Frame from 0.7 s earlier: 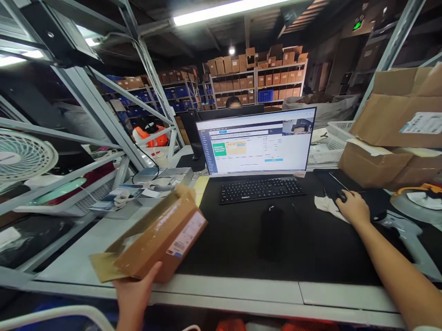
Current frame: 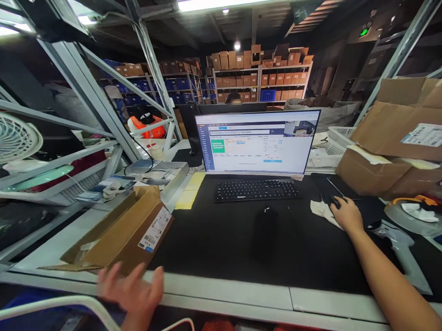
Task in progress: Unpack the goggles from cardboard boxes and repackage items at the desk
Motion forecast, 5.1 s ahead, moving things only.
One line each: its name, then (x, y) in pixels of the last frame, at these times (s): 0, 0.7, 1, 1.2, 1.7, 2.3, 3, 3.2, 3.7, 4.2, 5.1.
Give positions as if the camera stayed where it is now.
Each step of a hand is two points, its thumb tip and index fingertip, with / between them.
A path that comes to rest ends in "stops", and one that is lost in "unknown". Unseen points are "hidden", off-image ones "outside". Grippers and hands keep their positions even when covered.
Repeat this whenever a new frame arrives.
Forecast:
right hand: (332, 203)/(335, 196) (333, 203)/(335, 196) (333, 203)/(335, 196) (332, 203)/(335, 196) (301, 191)/(299, 186) (244, 194)/(244, 191) (246, 194)/(247, 188) (244, 194)/(245, 188) (245, 193)/(245, 185) (323, 193)/(331, 187) (332, 202)/(334, 196)

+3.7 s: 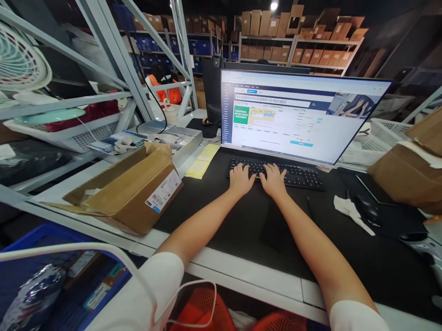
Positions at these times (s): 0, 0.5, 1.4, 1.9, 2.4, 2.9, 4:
black fabric pouch: (275, 227) (275, 227) (275, 227) (275, 227) (275, 227) (275, 227) (304, 200)
black computer mouse: (367, 211) (362, 199) (363, 202) (364, 202) (363, 202) (365, 202) (379, 198)
left hand: (254, 175)/(248, 166) (252, 171)/(250, 166) (256, 174)/(257, 174) (257, 175)/(257, 175) (257, 176)/(257, 175) (257, 177)/(257, 175) (302, 173)/(293, 175)
right hand: (261, 173)/(262, 165) (350, 190)/(361, 186) (358, 202)/(360, 197) (357, 203)/(361, 196) (357, 203)/(359, 197) (357, 202)/(361, 196) (365, 195)/(362, 190)

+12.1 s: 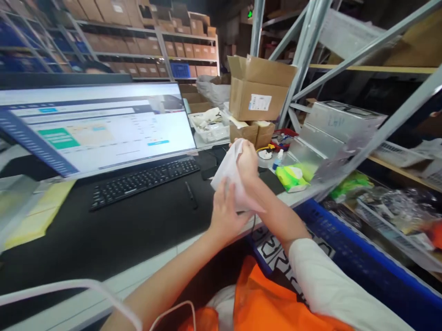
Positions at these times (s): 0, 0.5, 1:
frosted bag with Awakening logo: (233, 179) (178, 208) (162, 235)
left hand: (254, 210)/(235, 183) (137, 203)/(138, 195) (132, 224)/(138, 217)
right hand: (244, 139)/(238, 140) (198, 180)/(205, 182) (224, 173)/(225, 174)

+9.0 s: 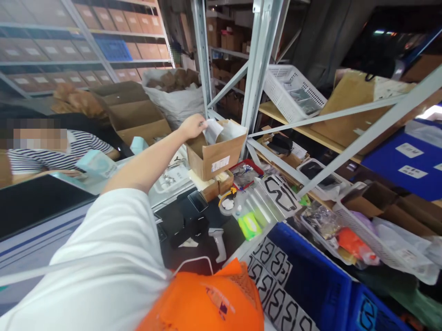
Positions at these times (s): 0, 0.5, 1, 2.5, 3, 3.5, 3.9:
large open cardboard box with white label: (216, 150) (216, 150) (216, 150) (234, 149) (233, 151) (215, 154) (208, 159)
frosted bag with dark insert and label: (213, 131) (222, 114) (320, 185) (341, 299) (312, 243) (281, 185) (253, 133)
left hand: (206, 127)/(205, 127) (210, 93)/(203, 102) (300, 131)/(295, 140) (274, 157)/(276, 141) (241, 147)/(239, 146) (191, 156)/(184, 164) (186, 168)/(185, 173)

